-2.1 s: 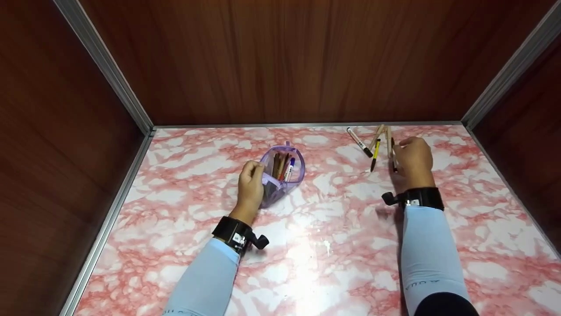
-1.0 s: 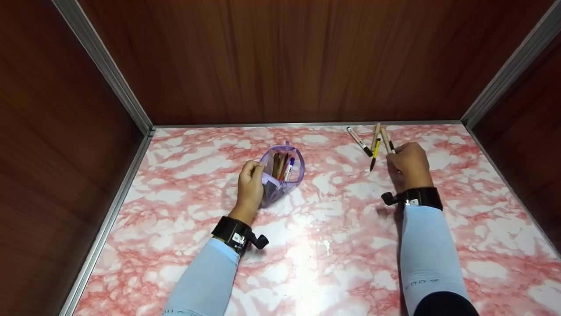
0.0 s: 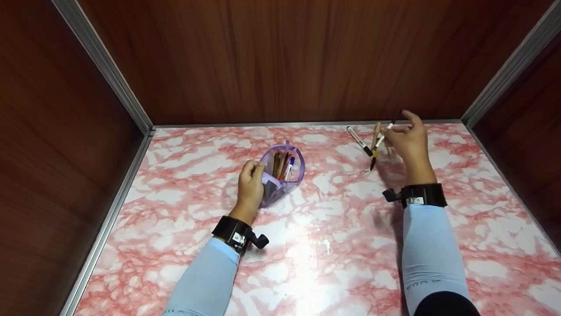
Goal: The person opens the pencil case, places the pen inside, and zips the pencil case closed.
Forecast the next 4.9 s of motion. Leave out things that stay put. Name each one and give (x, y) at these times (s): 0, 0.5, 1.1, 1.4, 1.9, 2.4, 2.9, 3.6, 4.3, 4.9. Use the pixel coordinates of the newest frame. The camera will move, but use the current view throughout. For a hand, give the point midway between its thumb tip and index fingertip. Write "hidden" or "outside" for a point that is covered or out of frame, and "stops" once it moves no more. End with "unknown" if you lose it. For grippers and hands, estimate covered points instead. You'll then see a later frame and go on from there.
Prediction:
thin black and white pen: (383, 136) (355, 139) (318, 149) (306, 157) (288, 171) (292, 175) stops
right hand: (397, 118) (366, 121) (329, 134) (321, 141) (298, 160) (316, 156) (363, 137) (390, 142) (390, 153) (392, 136)

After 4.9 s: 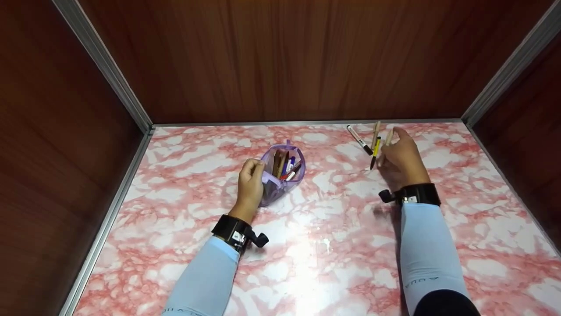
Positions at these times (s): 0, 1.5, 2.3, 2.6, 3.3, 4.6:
light wooden pen: (386, 146) (287, 169) stops
yellow and black pen: (375, 153) (375, 153) (375, 153) (375, 153) (375, 153) (380, 166)
right hand: (392, 135) (300, 160) (320, 153) (351, 137) (382, 145) (386, 151)

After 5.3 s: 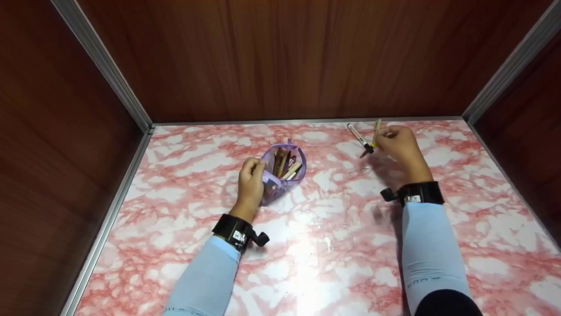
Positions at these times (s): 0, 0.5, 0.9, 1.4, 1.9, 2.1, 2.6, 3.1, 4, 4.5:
yellow and black pen: (372, 145) (343, 136) (322, 141) (304, 154) (283, 165) stops
white marker with black cap: (360, 139) (360, 139) (360, 139) (360, 139) (360, 139) (360, 139) (360, 139) (356, 137) (351, 145) (351, 146)
right hand: (381, 137) (356, 122) (337, 128) (314, 143) (296, 161) (301, 160) (338, 140) (365, 140) (363, 152) (360, 147)

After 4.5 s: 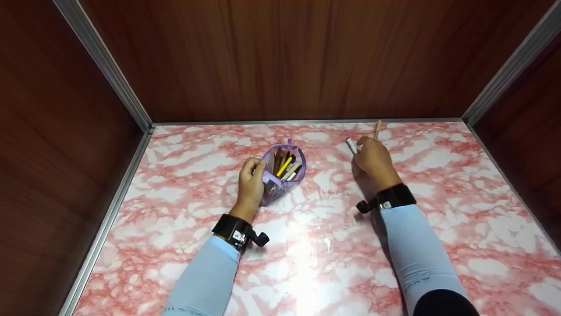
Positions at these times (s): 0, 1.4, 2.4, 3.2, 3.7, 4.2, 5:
white marker with black cap: (352, 147) (288, 169) stops
light wooden pen: (377, 131) (377, 131) (377, 131) (377, 132) (367, 141) (371, 143) (352, 140)
right hand: (360, 148) (301, 157) (340, 143) (369, 146) (380, 150) (377, 149) (359, 127)

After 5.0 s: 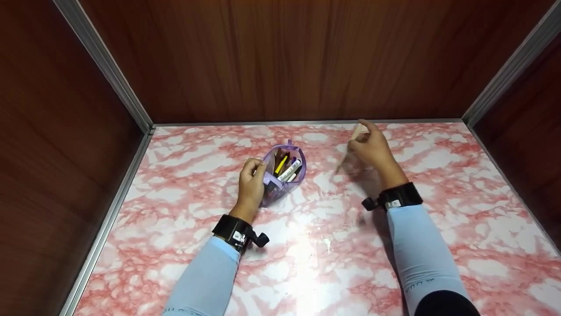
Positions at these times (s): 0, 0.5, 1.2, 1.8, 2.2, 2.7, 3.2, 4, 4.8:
purple mesh pencil case: (283, 173) (283, 173) (281, 173) (279, 172) (281, 171) (291, 171) (293, 170) (294, 167) (293, 162)
light wooden pen: (352, 140) (319, 142) (288, 162) (292, 162) (292, 162) (292, 162) (292, 162) (292, 162) hidden
left hand: (271, 163) (271, 163) (267, 160) (263, 157) (269, 159) (282, 168) (296, 179) (293, 175) (292, 180)
right hand: (359, 128) (331, 131) (299, 157) (301, 176) (302, 176) (312, 159) (309, 160) (298, 171) (305, 143)

